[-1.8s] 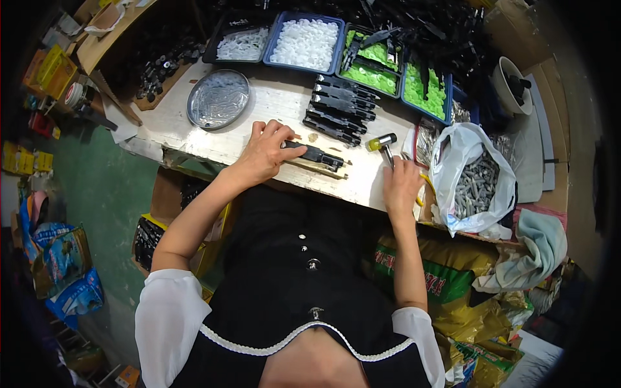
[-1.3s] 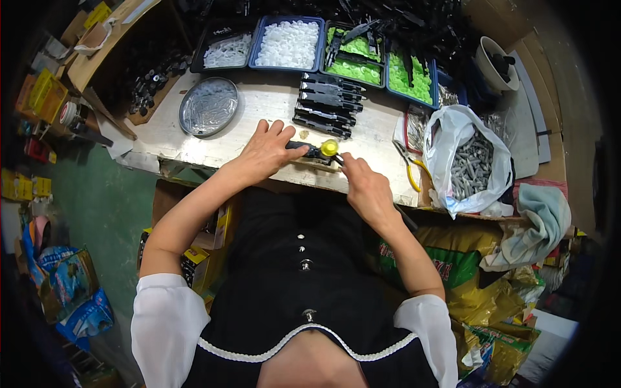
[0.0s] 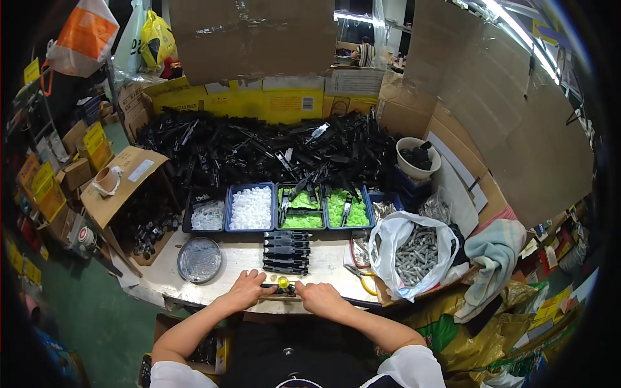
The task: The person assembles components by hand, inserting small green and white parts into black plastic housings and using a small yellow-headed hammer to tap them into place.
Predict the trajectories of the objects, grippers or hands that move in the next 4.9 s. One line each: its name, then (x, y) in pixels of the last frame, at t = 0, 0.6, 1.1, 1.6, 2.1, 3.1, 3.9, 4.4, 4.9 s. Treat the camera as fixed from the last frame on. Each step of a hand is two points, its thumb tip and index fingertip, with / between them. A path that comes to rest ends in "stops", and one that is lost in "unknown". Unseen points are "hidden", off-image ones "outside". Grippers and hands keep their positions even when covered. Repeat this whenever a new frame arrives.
small yellow-headed hammer: (318, 295) (325, 294) (327, 291) stops

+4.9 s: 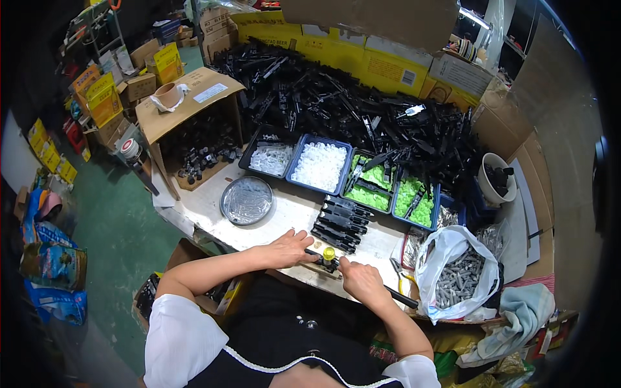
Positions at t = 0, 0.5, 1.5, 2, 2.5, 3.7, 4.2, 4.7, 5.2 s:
small yellow-headed hammer: (367, 280) (367, 281) (366, 277) (347, 266) (339, 256) (384, 274) stops
assembled black plastic housing: (322, 260) (323, 262) (319, 254) (313, 259) (310, 254) (355, 205) (348, 203) stops
left hand: (297, 258)/(318, 258) (298, 260)/(321, 259) (296, 245)/(317, 235) (294, 254)/(313, 230) (313, 279)/(323, 267) (345, 207)/(356, 200) (229, 202)/(228, 195) (198, 219)/(198, 214) (202, 177)/(200, 173)
right hand: (343, 270)/(347, 267) (344, 271)/(348, 268) (347, 265)/(350, 262) (332, 254)/(335, 251) (322, 249)/(323, 242) (388, 261)/(386, 249) (357, 166)/(351, 158) (337, 123)/(334, 120) (400, 129)/(402, 127)

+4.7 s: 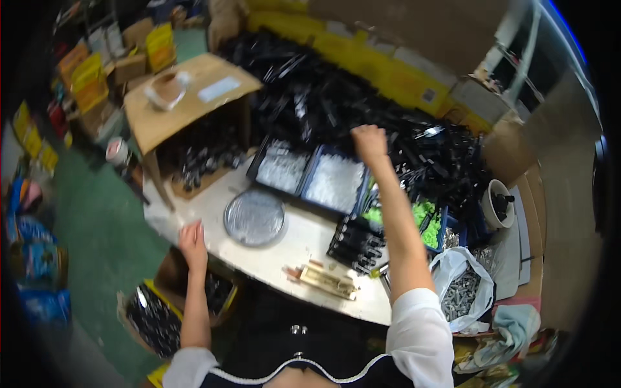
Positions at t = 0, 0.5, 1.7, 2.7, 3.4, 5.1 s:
open black plastic housing: hidden (417, 162) (327, 277) (333, 279) (333, 277) (338, 285)
left hand: (202, 226)/(201, 220) (206, 177)/(203, 171) (206, 210)/(205, 202) (311, 273)/(320, 266) (314, 266)/(312, 260) (331, 253)/(334, 250)
right hand: (362, 136)/(359, 132) (434, 161)/(435, 159) (336, 275)/(330, 265) (340, 283)/(338, 277) (345, 281)/(343, 275) (388, 277)/(390, 276)

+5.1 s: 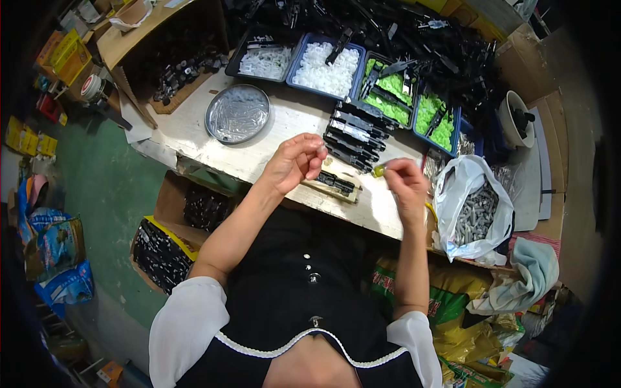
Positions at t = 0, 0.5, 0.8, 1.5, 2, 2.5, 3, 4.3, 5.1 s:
open black plastic housing: (330, 180) (330, 180) (328, 179) (323, 176) (320, 175) (317, 175) (325, 181) stops
small white plastic gear: (323, 145) (326, 176) (327, 178) (317, 179) (324, 175) hidden hidden hidden hidden
small white plastic gear: hidden hidden hidden hidden hidden hidden hidden (383, 169) (369, 178)
thin metal pin: (385, 169) (335, 176) (332, 177) (321, 179) hidden hidden hidden hidden hidden
left hand: (317, 142)/(321, 139) (316, 173)/(321, 169) (317, 175)/(322, 170) (313, 181)/(320, 173) (310, 160)/(312, 155) (310, 167)/(312, 160) (316, 163)/(314, 153) (380, 166)/(383, 163) (365, 180)/(368, 177)
right hand: (392, 172)/(394, 170) (341, 178)/(345, 176) (336, 177)/(340, 175) (326, 181)/(328, 177) (328, 177)/(330, 175) (322, 173)/(323, 171) (374, 173)/(378, 170) (404, 171)/(403, 169) (378, 171)/(377, 173)

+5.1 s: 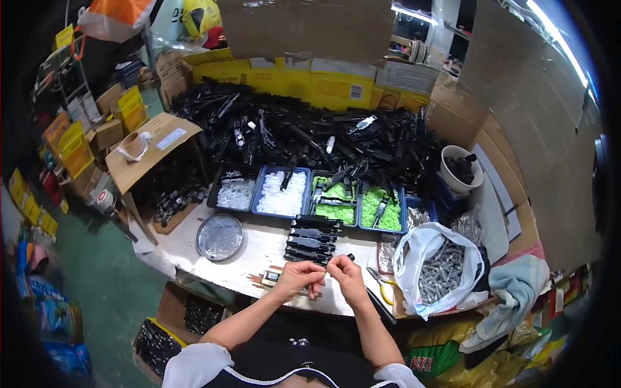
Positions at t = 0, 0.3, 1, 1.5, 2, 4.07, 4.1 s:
open black plastic housing: (284, 280) (284, 280) hidden hidden (294, 272) (296, 280) (296, 280)
small white plastic gear: (323, 272) (324, 272) (308, 269) (303, 263) (308, 274) hidden hidden
left hand: (319, 273)/(323, 271) (319, 273)/(321, 271) (305, 266)/(305, 267) (300, 261)/(300, 263) (281, 261)/(280, 258) (369, 209)/(370, 209) (371, 208)/(372, 207)
right hand: (329, 265)/(329, 266) (328, 262)/(327, 264) (311, 263)/(310, 263) (307, 267)/(309, 264) (312, 277)/(312, 274) (392, 254)/(391, 253) (392, 255)/(391, 253)

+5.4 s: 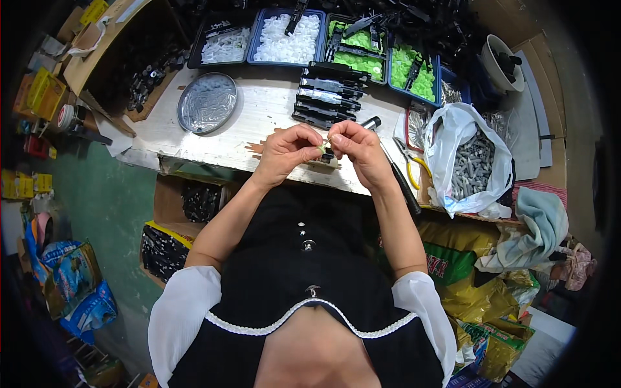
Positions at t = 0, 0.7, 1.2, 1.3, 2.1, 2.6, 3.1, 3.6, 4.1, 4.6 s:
open black plastic housing: (312, 154) (312, 154) (302, 149) (300, 149) (290, 148) (304, 148) (310, 151) stops
small green plastic gear: (323, 147) (319, 145) (315, 150) (311, 150) hidden hidden hidden (309, 150) stops
left hand: (319, 152)/(317, 144) (310, 149)/(311, 143) (295, 148)/(294, 141) (295, 152)/(293, 147) (289, 153)/(287, 144) (299, 151)/(299, 145) (296, 148)/(299, 135) (178, 68)/(176, 65) (176, 77)/(176, 71) (229, 42)/(223, 35)
right hand: (335, 136)/(331, 137) (326, 143)/(325, 141) (321, 152)/(322, 148) (316, 153)/(317, 150) (319, 151)/(319, 148) (470, 173)/(469, 166) (456, 160)/(453, 154) (453, 162)/(455, 159) (452, 161)/(454, 160) (458, 164)/(462, 161)

